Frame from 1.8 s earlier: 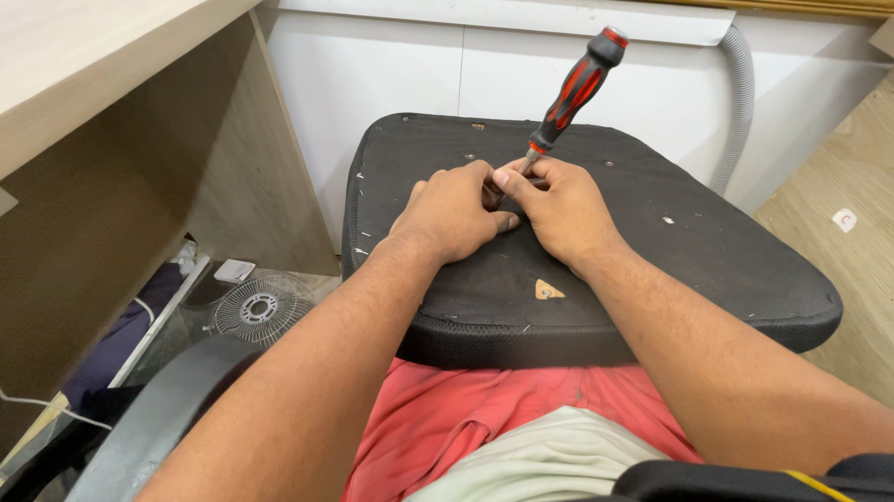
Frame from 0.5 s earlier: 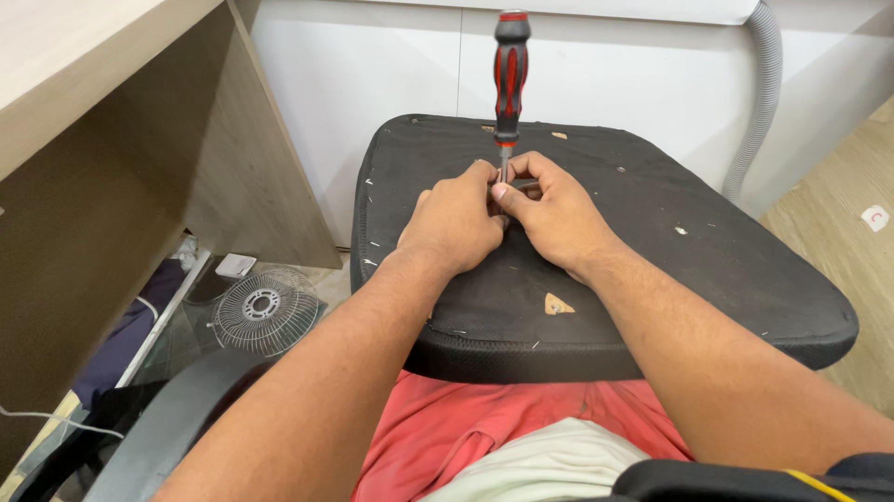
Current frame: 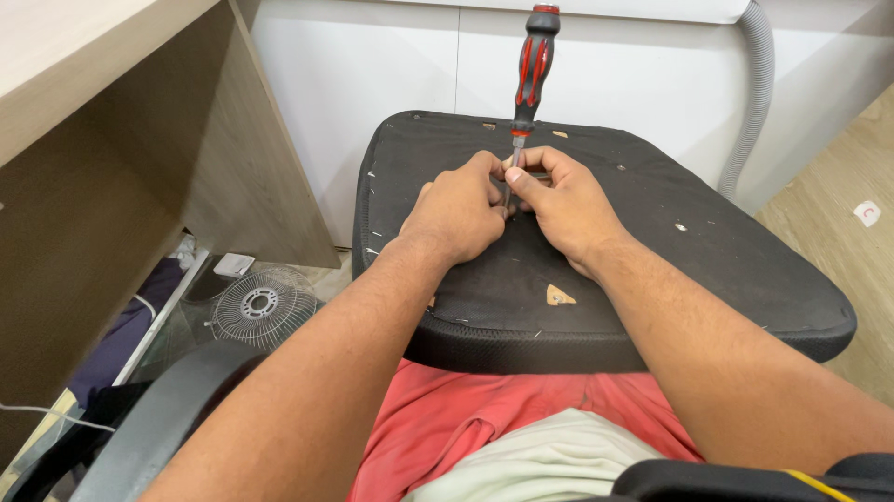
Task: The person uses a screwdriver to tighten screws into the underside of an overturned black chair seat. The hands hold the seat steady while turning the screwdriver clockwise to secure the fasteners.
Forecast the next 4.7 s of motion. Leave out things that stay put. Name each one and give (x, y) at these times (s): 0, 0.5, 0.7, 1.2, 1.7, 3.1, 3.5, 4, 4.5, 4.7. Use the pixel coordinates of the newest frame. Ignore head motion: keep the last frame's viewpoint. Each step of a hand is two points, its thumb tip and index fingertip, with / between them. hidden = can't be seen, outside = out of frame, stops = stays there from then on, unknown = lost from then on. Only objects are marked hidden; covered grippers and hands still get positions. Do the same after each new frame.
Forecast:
red and black screwdriver: (527, 106) (525, 110) (542, 111) (537, 113) (527, 108) (588, 119) (621, 123) (608, 121) (593, 122) (596, 112)
black chair seat: (581, 245) (580, 249) (579, 246) (578, 245) (576, 245) (573, 243) (572, 243) (574, 241) (607, 251) (611, 253)
left hand: (500, 212)/(498, 180) (503, 215)/(493, 190) (491, 212)/(493, 192) (502, 220)/(488, 212) (501, 215)/(488, 214) (501, 214)/(498, 220) (498, 218)/(493, 213) (498, 225)/(503, 196) (538, 245)/(540, 201) (551, 249)/(556, 206)
right hand: (511, 171)/(504, 174) (508, 173)/(496, 179) (507, 174)/(508, 183) (505, 176)/(498, 181) (504, 177)/(493, 176) (532, 167)/(520, 185) (559, 157)/(542, 174) (550, 165)/(541, 178) (538, 159)/(532, 176) (543, 158)/(535, 175)

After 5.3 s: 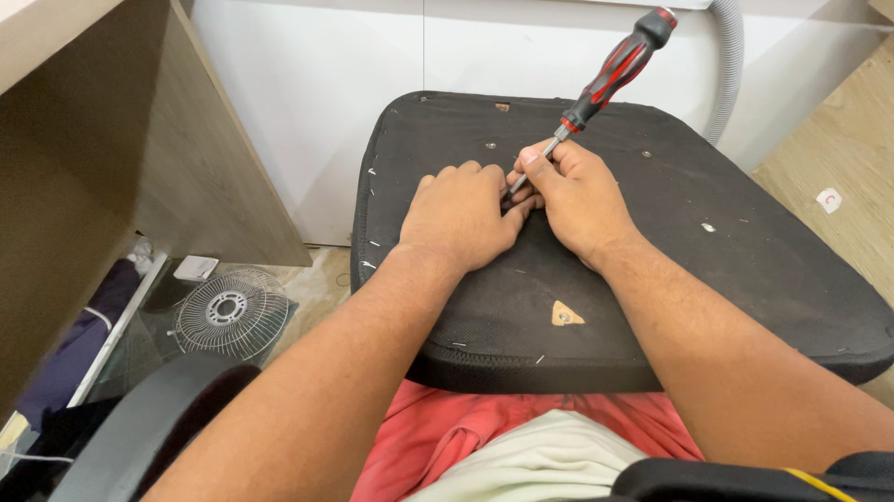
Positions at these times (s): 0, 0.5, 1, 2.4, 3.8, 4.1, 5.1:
red and black screwdriver: (588, 105) (573, 112) (566, 112) (530, 110) (515, 106) (508, 108) (494, 110)
black chair seat: (592, 244) (580, 246) (576, 247) (566, 236) (556, 234) stops
left hand: (520, 211)/(495, 196) (502, 217)/(485, 214) (492, 223)/(475, 218) (493, 220)/(473, 220) (485, 217)/(474, 221) (489, 214)/(473, 215) (485, 208)/(482, 200)
right hand: (531, 152)/(519, 170) (520, 163)/(510, 179) (507, 165)/(497, 178) (486, 173)/(488, 184) (492, 170)/(481, 174) (489, 175)/(482, 180) (485, 172)/(477, 172)

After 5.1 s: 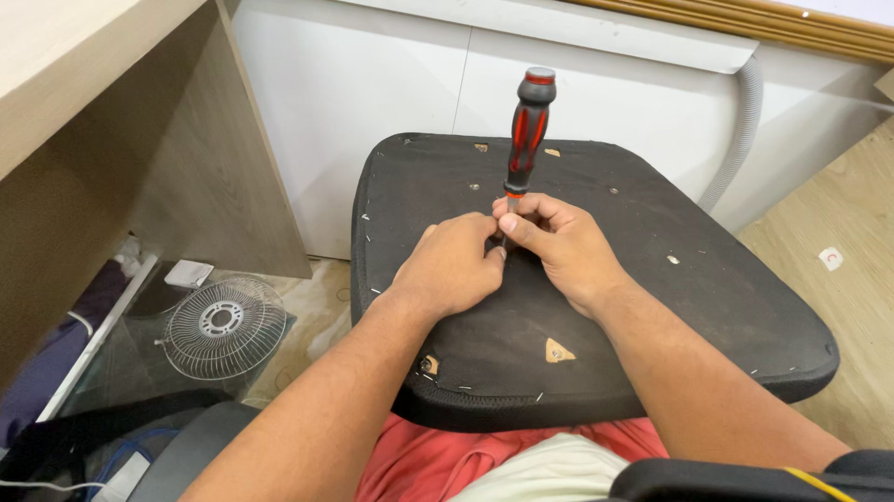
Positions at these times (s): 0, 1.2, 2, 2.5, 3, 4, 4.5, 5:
red and black screwdriver: (521, 162) (540, 159) (558, 158) (524, 148) (536, 147) stops
left hand: (506, 252)/(502, 243) (514, 246)/(508, 244) (516, 240)/(507, 238) (512, 235)/(507, 235) (506, 240)/(508, 236) (505, 241)/(498, 228) (483, 241)/(484, 230) (491, 249)/(485, 247)
right hand: (508, 218)/(498, 216) (526, 214)/(504, 205) (524, 211)/(508, 212) (516, 216)/(504, 205) (514, 208)/(508, 205) (509, 204)/(497, 208) (504, 212)/(498, 214) (501, 212)/(503, 215)

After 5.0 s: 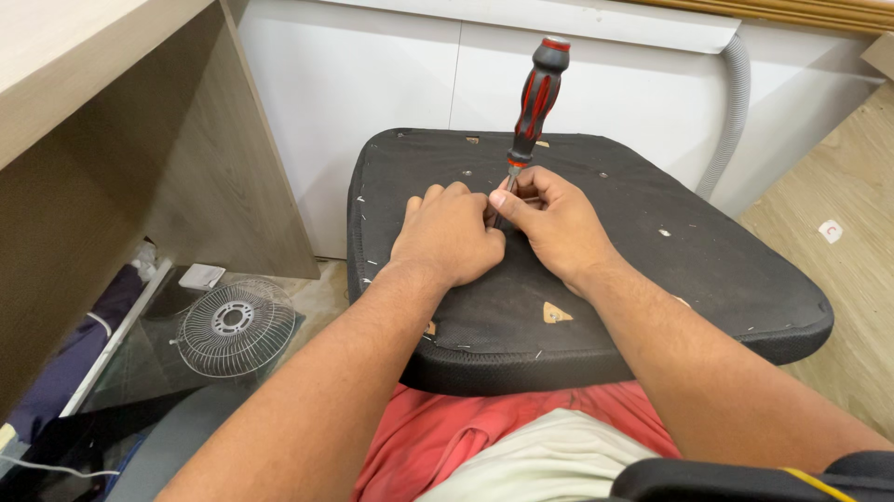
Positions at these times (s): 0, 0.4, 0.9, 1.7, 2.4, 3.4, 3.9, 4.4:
red and black screwdriver: (527, 132) (528, 132) (528, 132) (548, 136) (543, 136) (545, 137) (538, 132) (540, 131)

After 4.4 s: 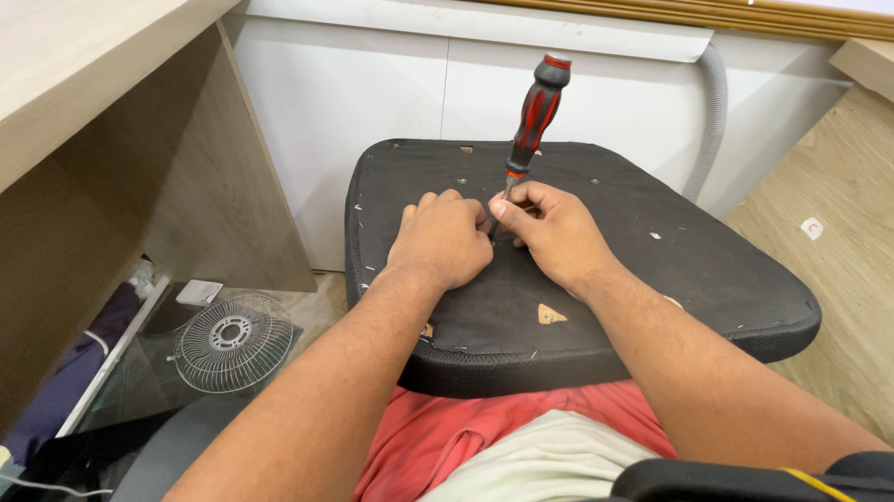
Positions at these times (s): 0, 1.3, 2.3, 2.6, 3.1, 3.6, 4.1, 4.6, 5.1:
red and black screwdriver: (527, 142) (530, 144) (542, 152) (550, 153) (540, 149) (534, 147) (531, 150) (536, 157) (549, 150)
left hand: (478, 235)/(479, 236) (477, 234)/(478, 236) (474, 228)/(466, 221) (474, 231)/(466, 225) (474, 232)/(468, 225) (480, 231)/(472, 227) stops

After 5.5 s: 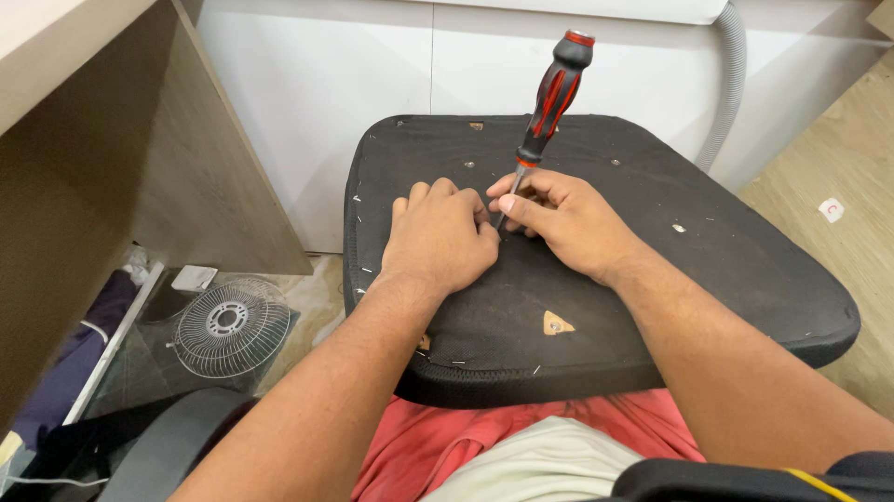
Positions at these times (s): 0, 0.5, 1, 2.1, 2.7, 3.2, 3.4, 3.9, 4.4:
red and black screwdriver: (539, 132) (523, 132) (530, 137) (534, 135) (541, 132) (529, 129) (540, 131) (513, 135) (525, 131)
black chair seat: (576, 255) (590, 259) (593, 262) (596, 276) (603, 274) (598, 270) stops
left hand: (483, 231)/(477, 228) (487, 232)/(483, 229) (449, 217)/(405, 192) (488, 214)/(486, 204) (526, 236)/(499, 236) (517, 244)/(496, 241) stops
right hand: (504, 200)/(494, 199) (500, 205)/(502, 207) (497, 217)/(508, 215) (498, 214)/(508, 217) (515, 203)/(509, 212) (514, 192)/(505, 203) (509, 197)/(522, 206) (505, 197)/(499, 205) (510, 193)/(495, 194)

